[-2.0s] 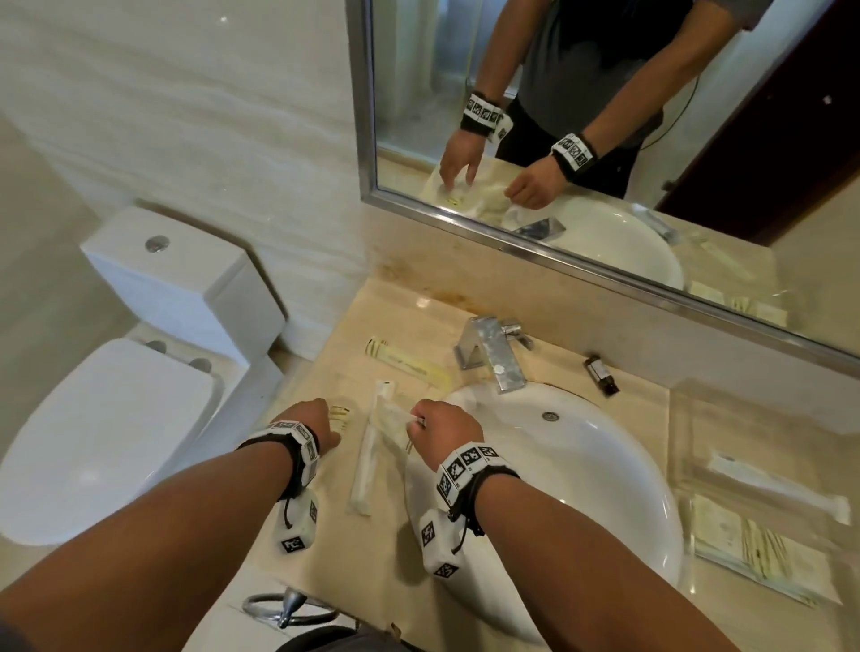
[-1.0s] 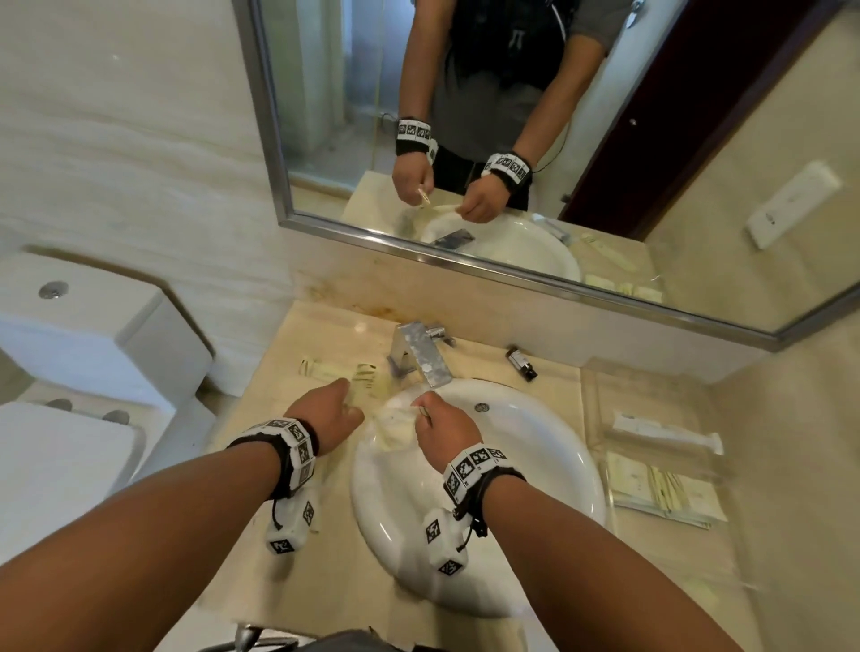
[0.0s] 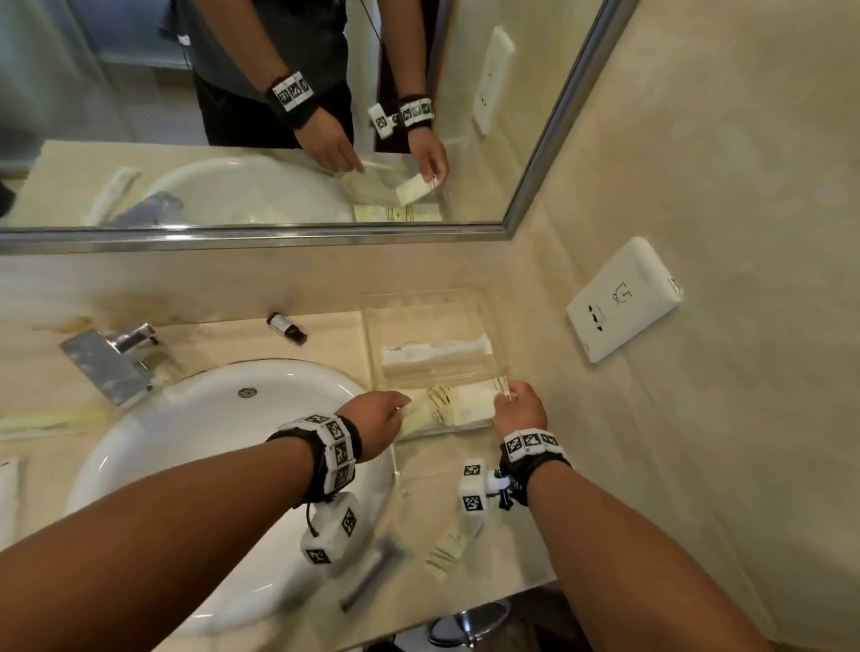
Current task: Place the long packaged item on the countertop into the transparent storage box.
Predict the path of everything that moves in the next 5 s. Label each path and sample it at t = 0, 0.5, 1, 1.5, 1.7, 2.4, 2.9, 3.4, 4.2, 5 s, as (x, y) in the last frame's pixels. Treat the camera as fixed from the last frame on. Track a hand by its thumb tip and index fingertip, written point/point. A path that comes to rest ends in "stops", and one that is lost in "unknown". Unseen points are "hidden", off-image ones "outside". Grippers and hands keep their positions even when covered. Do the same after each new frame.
long yellow striped packet: (422, 410) (440, 400) (464, 404) (474, 434) (467, 440) (466, 442) (454, 444) (454, 444) (454, 444) hidden
long yellow striped packet: (454, 543) (454, 543) (454, 543) (454, 543) (454, 543) (454, 543) (460, 547) (456, 539) (436, 454) (419, 457)
left hand: (400, 409)/(409, 406) (400, 412)/(404, 394) (421, 416)/(430, 403) (410, 429)/(420, 410) (399, 445)/(413, 430) (406, 464)/(415, 453) (414, 442)/(417, 432) (401, 448)/(407, 436) (367, 405)/(371, 392) (350, 397)/(353, 383)
right hand: (503, 395)/(505, 384) (498, 390)/(497, 378) (483, 394)/(481, 388) (508, 432)/(505, 419) (501, 437)/(500, 426) (489, 448)/(488, 455) (462, 511)/(452, 498) (480, 528)/(474, 509) (464, 442)/(454, 445) (446, 466)/(430, 458)

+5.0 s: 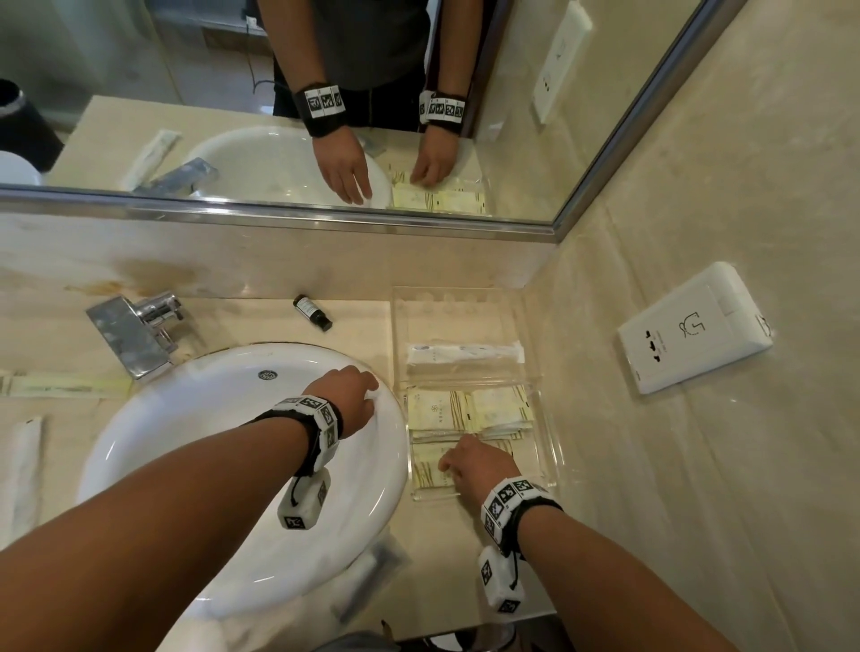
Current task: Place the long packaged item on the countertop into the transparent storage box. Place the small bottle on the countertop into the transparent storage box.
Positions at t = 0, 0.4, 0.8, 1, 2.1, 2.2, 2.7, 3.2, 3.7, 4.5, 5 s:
long yellow striped packet: (64, 387) (64, 387) (64, 387) (64, 387) (64, 387) (64, 387) (64, 387) (107, 387) (102, 379) (225, 429) (440, 438)
small dark bottle with white label: (313, 312) (313, 312) (313, 312) (308, 307) (231, 411) (215, 422) (143, 430) (98, 424) (122, 420) (285, 434) (481, 418)
left hand: (370, 394)/(374, 378) (349, 379)/(353, 350) (298, 330)/(296, 305) (290, 340)/(289, 309) (187, 435)/(182, 400) (149, 449)/(145, 413) (54, 434)/(74, 400) (43, 389)/(65, 368) (44, 393)/(65, 359) (216, 432)/(219, 424) (406, 426)/(417, 405)
right hand: (462, 476)/(446, 465) (385, 408)/(376, 387) (331, 349)/(323, 320) (317, 338)/(299, 311) (244, 419)/(216, 392) (225, 432)/(203, 407) (143, 436)/(149, 436) (93, 429)/(109, 425) (122, 425)/(125, 426) (296, 439)/(289, 423) (490, 427)/(484, 408)

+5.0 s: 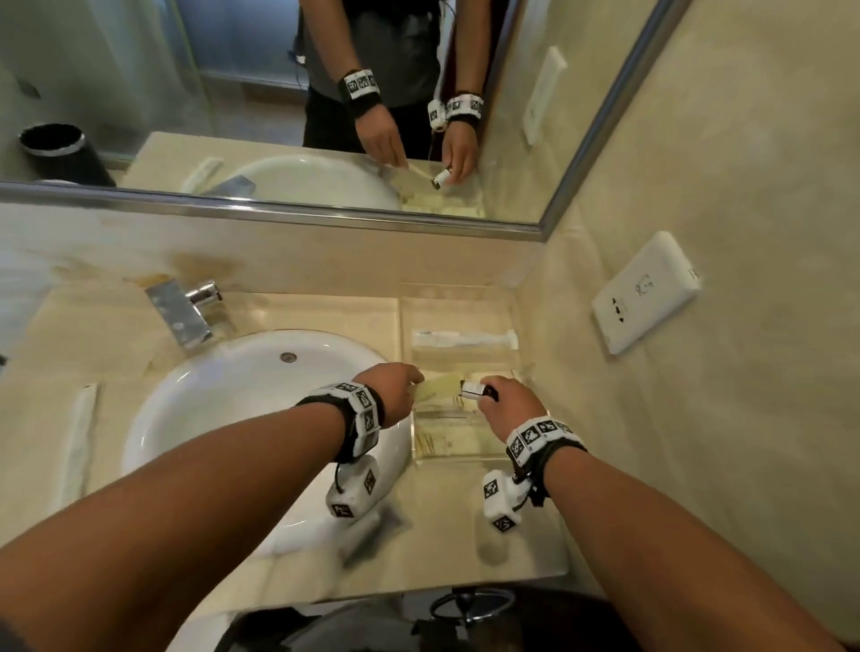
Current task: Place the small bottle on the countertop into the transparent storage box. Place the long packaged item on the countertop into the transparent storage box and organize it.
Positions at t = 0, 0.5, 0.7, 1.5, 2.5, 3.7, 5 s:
long yellow striped packet: (438, 391) (478, 429) (484, 436) (454, 445) (466, 455) stops
small dark bottle with white label: (477, 390) (510, 402) (508, 409) (467, 416) (440, 418) stops
gray razor in translucent wrapper: (372, 536) (372, 536) (372, 536) (372, 536) (372, 536) (372, 536) (527, 393)
left hand: (409, 388)/(419, 374) (445, 415)/(462, 410) (453, 423)/(468, 417) (422, 439)/(428, 436) (423, 418)/(430, 415) (370, 421)/(377, 406) (481, 412)/(483, 381)
right hand: (485, 395)/(480, 382) (516, 408)/(517, 392) (514, 414)/(512, 399) (475, 417)/(470, 410) (457, 418)/(449, 406) (390, 479)/(379, 472) (531, 414)/(529, 422)

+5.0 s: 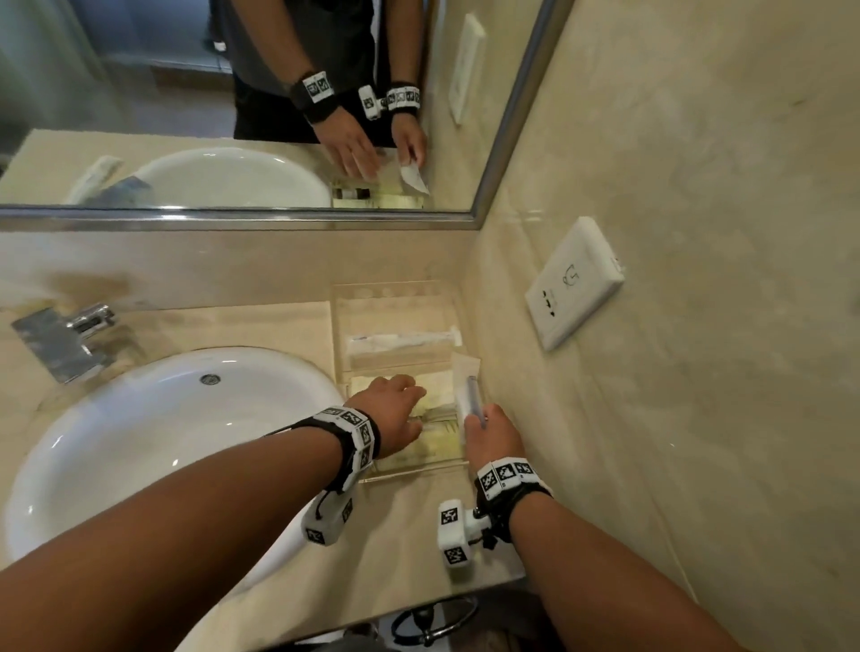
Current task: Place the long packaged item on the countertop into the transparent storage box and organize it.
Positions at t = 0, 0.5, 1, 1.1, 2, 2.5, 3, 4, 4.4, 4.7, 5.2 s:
long white wrapped packet: (403, 341) (403, 341) (403, 341) (403, 341) (403, 341) (411, 338) (422, 336) (420, 413) (423, 437) (416, 458) (416, 457)
left hand: (420, 422)/(423, 386) (441, 412)/(461, 384) (447, 415)/(464, 391) (441, 411)/(462, 385) (432, 399)/(456, 381) (354, 341)/(367, 329) (375, 347)/(377, 347) (364, 431)/(368, 436) (361, 445)/(369, 440) (359, 457)/(362, 456) (358, 458)/(362, 461)
right hand: (475, 416)/(474, 424) (483, 412)/(484, 411) (461, 443)/(460, 426) (455, 444)/(454, 428) (459, 414)/(455, 408) (430, 377)/(431, 352) (432, 369)/(440, 353) (439, 398)/(442, 403) (464, 419)/(467, 411) (465, 441)/(463, 430) (467, 449)/(461, 449)

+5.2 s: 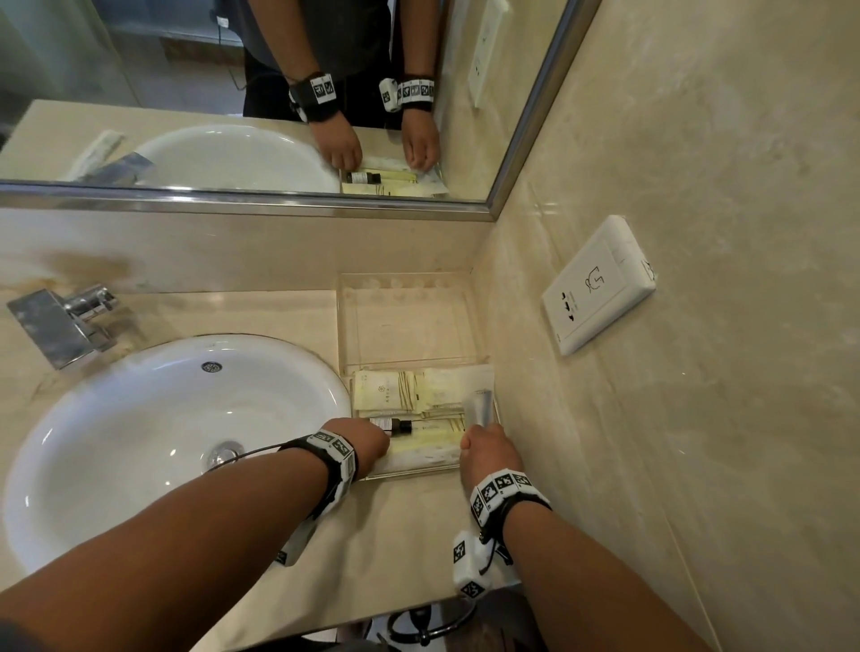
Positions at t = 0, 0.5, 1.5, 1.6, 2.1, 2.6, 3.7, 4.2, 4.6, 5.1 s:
long white wrapped packet: outside outside outside outside outside outside (169, 456) (379, 436) (418, 430) (414, 438)
left hand: (360, 455)/(364, 458) (363, 447)/(374, 432) (29, 488)/(48, 474) outside outside outside (115, 468)/(110, 469) (325, 438)/(330, 437) (368, 430)/(377, 423) (383, 416)/(386, 395)
right hand: (472, 450)/(466, 449) (469, 443)/(470, 440) (142, 456)/(139, 446) (103, 470)/(100, 459) outside outside (193, 446)/(199, 436) (418, 430)/(413, 425) (464, 420)/(457, 420) (450, 429)/(451, 413)

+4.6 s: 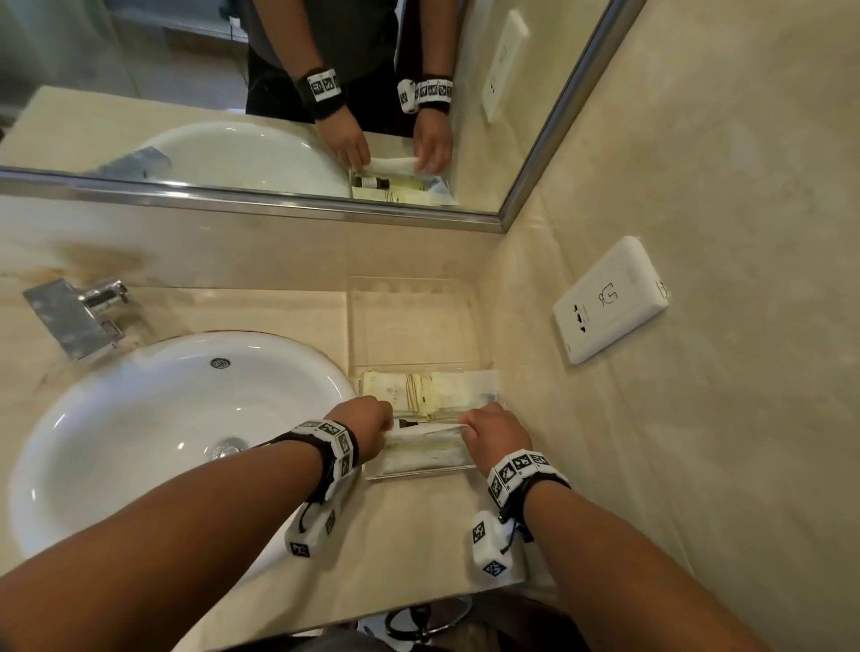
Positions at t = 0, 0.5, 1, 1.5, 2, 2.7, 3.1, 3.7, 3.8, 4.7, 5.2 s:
left hand: (378, 430)/(386, 424) (392, 417)/(395, 396) (430, 432)/(418, 389) (434, 427)/(424, 391) (435, 445)/(427, 408) (435, 423)/(434, 396) (430, 435)/(422, 405) (436, 429)/(431, 391) (437, 427)/(431, 394) (384, 482)/(372, 422) (373, 473)/(367, 420)
right hand: (470, 424)/(462, 423) (456, 431)/(457, 416) (438, 413)/(452, 382) (436, 419)/(436, 382) (434, 421)/(435, 387) (435, 423)/(438, 388) (435, 426)/(438, 390) (435, 423)/(437, 388) (434, 422)/(437, 385) (460, 475)/(469, 500) (452, 464)/(444, 475)

